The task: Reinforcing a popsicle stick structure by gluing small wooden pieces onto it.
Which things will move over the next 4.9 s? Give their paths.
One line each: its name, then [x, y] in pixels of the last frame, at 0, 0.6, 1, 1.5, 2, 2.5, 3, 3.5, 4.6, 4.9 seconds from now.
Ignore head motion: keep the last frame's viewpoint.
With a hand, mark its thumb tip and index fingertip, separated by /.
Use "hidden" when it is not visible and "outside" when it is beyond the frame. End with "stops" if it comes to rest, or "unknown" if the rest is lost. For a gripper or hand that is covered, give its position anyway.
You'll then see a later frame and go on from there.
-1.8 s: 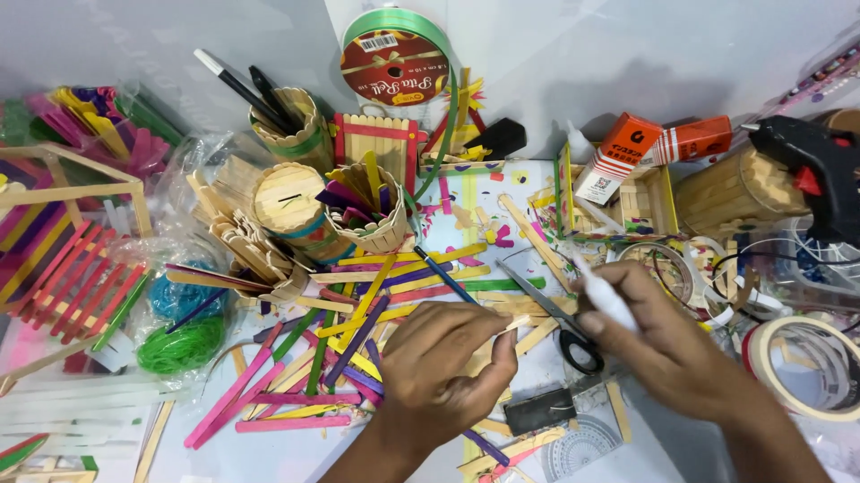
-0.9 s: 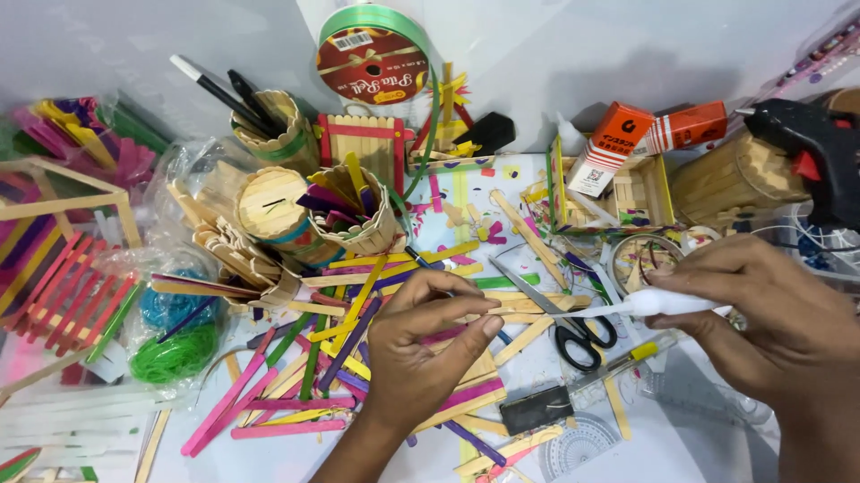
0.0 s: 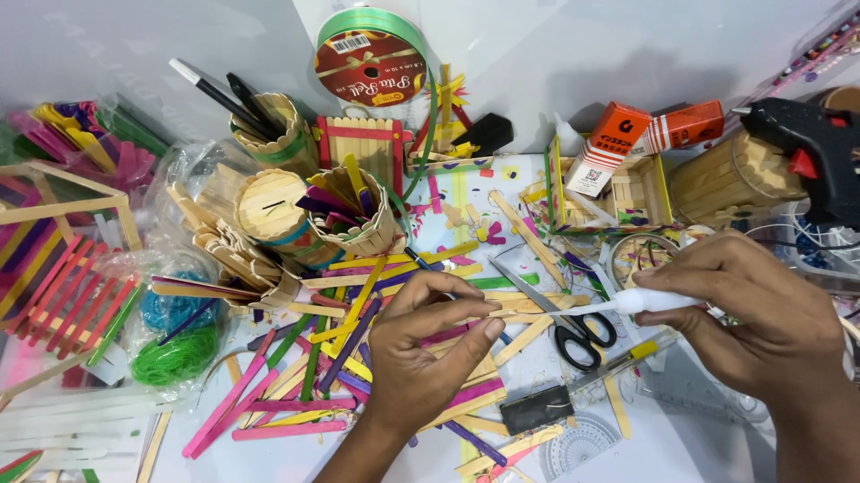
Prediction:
small white glue bottle: [649, 301] [647, 299] [646, 299] [632, 295] [604, 347] [607, 355] [605, 358] [600, 359] [637, 282] [624, 274]
small plain wooden piece: [505, 313] [504, 313] [503, 313] [509, 317] [530, 336] [537, 343] [537, 347] [535, 351] [492, 319] [499, 305]
left hand: [500, 319]/[496, 305] [499, 320]/[495, 304] [498, 320]/[495, 303] [506, 324]/[504, 308] [523, 343]/[520, 325] [526, 348]/[526, 330] [527, 350]/[527, 335] [525, 356]/[526, 344] [489, 324]/[487, 316] [494, 319]/[493, 292]
right hand: [641, 309]/[641, 276] [640, 308]/[639, 275] [638, 308]/[641, 278] [592, 318]/[591, 304] [539, 347]/[547, 330] [547, 351]/[553, 339] [542, 352]/[548, 341] [543, 356]/[546, 344] [603, 287]/[572, 271] [608, 287]/[588, 228]

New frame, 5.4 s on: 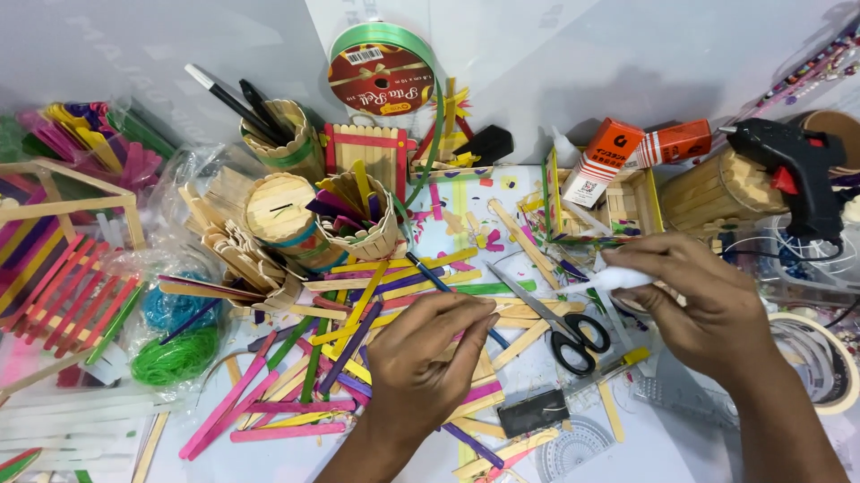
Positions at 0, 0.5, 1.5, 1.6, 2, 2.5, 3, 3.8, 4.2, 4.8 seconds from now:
small white glue bottle: [621, 279] [615, 216] [571, 225] stops
small plain wooden piece: [497, 307] [494, 310] [472, 308] [473, 308] [470, 305] [470, 307] [479, 310] [481, 312] [483, 314] [464, 304]
black-handled scissors: [554, 319] [554, 319] [546, 321] [548, 319] [556, 317] [514, 352] [511, 351] [511, 350] [518, 349] [542, 321]
left hand: [493, 318]/[490, 304] [493, 320]/[491, 303] [472, 311]/[457, 297] [471, 312]/[458, 300] [463, 306]/[448, 295] [464, 309]/[448, 300] [475, 315]/[459, 304] [477, 316]/[461, 306] [480, 319]/[464, 308] [464, 313]/[456, 296]
right hand: [626, 286]/[612, 259] [600, 227]/[621, 235] [580, 364]/[568, 312] [577, 363]/[565, 309] [576, 356]/[558, 308] [525, 408]/[512, 340] [520, 407]/[509, 336] [513, 402]/[500, 339] [517, 401]/[514, 334] [542, 368]/[533, 311]

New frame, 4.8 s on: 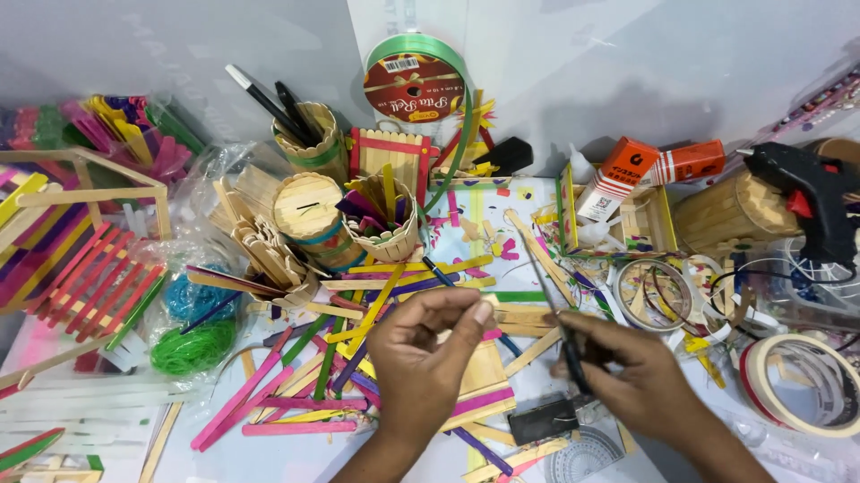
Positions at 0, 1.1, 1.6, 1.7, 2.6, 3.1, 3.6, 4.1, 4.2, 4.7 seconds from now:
small plain wooden piece: [489, 303] [451, 274] [442, 271] [438, 270] [456, 278] [450, 274] [497, 310] [528, 346] [537, 339] [632, 279]
black-handled scissors: [559, 326] [530, 280] stops
popsicle stick structure with magenta stripes: [470, 378] [459, 377] [460, 374] [463, 376] [464, 376] [463, 402] [474, 408] stops
left hand: [489, 311]/[481, 296] [448, 280]/[439, 264] [438, 279]/[429, 263] [434, 279]/[423, 262] [450, 284]/[450, 265] [440, 275]/[446, 264] [491, 313]/[495, 300] [529, 350]/[529, 343] [529, 336]/[532, 337] [485, 254]/[500, 256]
right hand: [557, 373]/[549, 316] [502, 337]/[477, 323] [501, 322]/[484, 319] [503, 317]/[490, 323] [506, 318]/[491, 323] [498, 339]/[482, 341] [517, 339]/[522, 295] [530, 363]/[535, 349] [541, 355]/[544, 343] [638, 293]/[644, 280]

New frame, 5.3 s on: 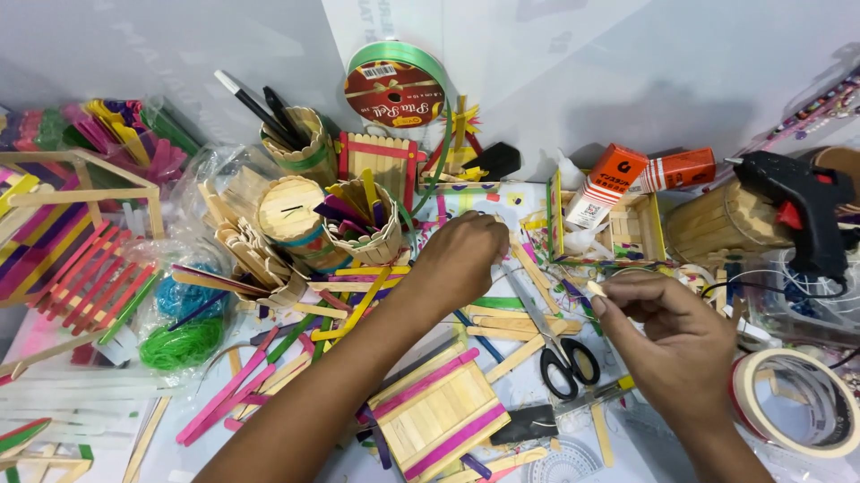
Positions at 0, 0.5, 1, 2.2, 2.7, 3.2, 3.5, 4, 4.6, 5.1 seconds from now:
small plain wooden piece: [597, 290] [562, 306] [543, 321] [534, 351] [523, 367] [526, 365] [526, 368] [528, 374] stops
small pink wooden piece: hidden [505, 275] [533, 325] [527, 348] [523, 357] [518, 366] hidden hidden hidden hidden
left hand: [466, 260]/[497, 259] [501, 285]/[508, 275] [530, 325]/[533, 317] [524, 354]/[528, 349] [515, 361]/[521, 369] [516, 363]/[524, 369] [519, 365]/[525, 368] [519, 368]/[528, 372] [522, 374]/[527, 371] [523, 376]/[526, 372]
right hand: [599, 302]/[607, 290] [570, 318]/[572, 306] [548, 334]/[551, 324] [541, 362]/[538, 349] [531, 376]/[528, 360] [533, 374]/[531, 356] [533, 378]/[528, 359] [535, 383]/[529, 364] stops

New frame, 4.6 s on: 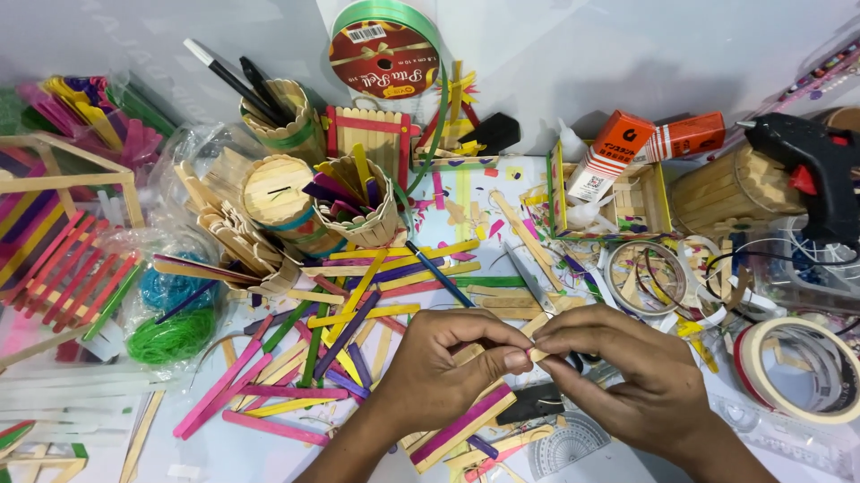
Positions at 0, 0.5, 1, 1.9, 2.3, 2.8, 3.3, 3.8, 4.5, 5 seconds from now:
small plain wooden piece: [536, 356] [534, 358] [529, 346] [510, 334] [504, 327] [403, 269] [423, 268] [463, 293] [476, 300] [476, 304]
black-handled scissors: [547, 306] [547, 306] [547, 306] [547, 306] [547, 306] [547, 306] [550, 313] [560, 317] [506, 341] [507, 341]
small pink wooden piece: hidden hidden hidden [522, 332] [517, 326] [413, 265] [431, 262] [472, 286] hidden hidden
left hand: [529, 355]/[534, 351] [530, 357]/[533, 353] [536, 351]/[534, 351] [500, 335]/[505, 335] [492, 329]/[494, 335] [393, 276]/[401, 274] [410, 272]/[423, 273] [455, 297]/[460, 297] [467, 305]/[472, 303] [467, 306]/[473, 309]
right hand: [542, 363]/[540, 346] [540, 366]/[537, 350] [534, 356]/[531, 341] [547, 352]/[550, 322] [546, 352]/[546, 323] [584, 338]/[584, 302] [562, 352]/[563, 322] [555, 366]/[545, 294] [510, 400]/[496, 338] [505, 394]/[495, 341]

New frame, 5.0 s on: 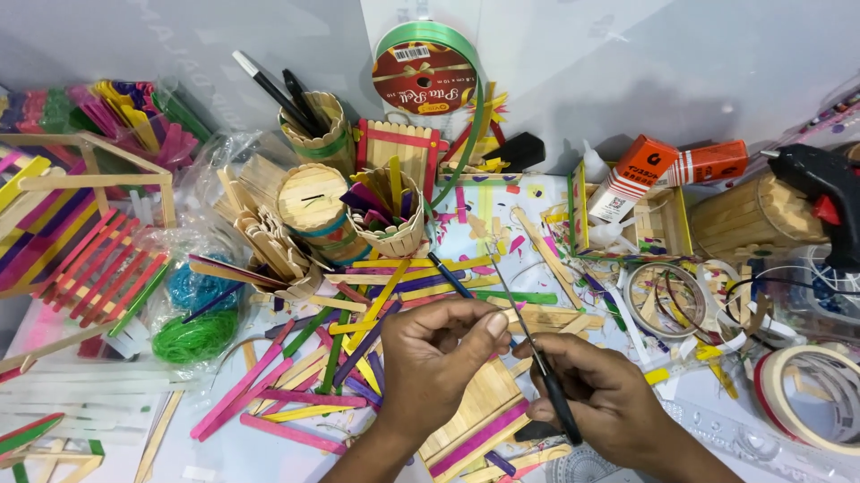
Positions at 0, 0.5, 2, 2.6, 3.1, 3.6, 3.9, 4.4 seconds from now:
small plain wooden piece: [509, 317] [508, 326] [583, 386] [582, 390] [562, 392] [553, 376] [555, 376] [557, 368]
black-handled scissors: [536, 356] [570, 322] [590, 324] stops
popsicle stick structure with magenta stripes: [470, 412] [470, 412] [522, 407] [523, 410] [498, 423] [497, 395] stops
left hand: [502, 318]/[506, 322] [498, 331]/[504, 325] [584, 393]/[576, 373] [577, 393]/[575, 382] [546, 368]/[554, 390] [556, 376]/[551, 392] [554, 378]/[549, 388] [557, 375]/[550, 385]
right hand: [529, 409]/[520, 355] [578, 363]/[570, 316] [595, 383]/[588, 369] [598, 389]/[592, 372] [604, 397]/[579, 379] [587, 376]/[574, 354] [572, 401]/[566, 362] [570, 385]/[562, 358]

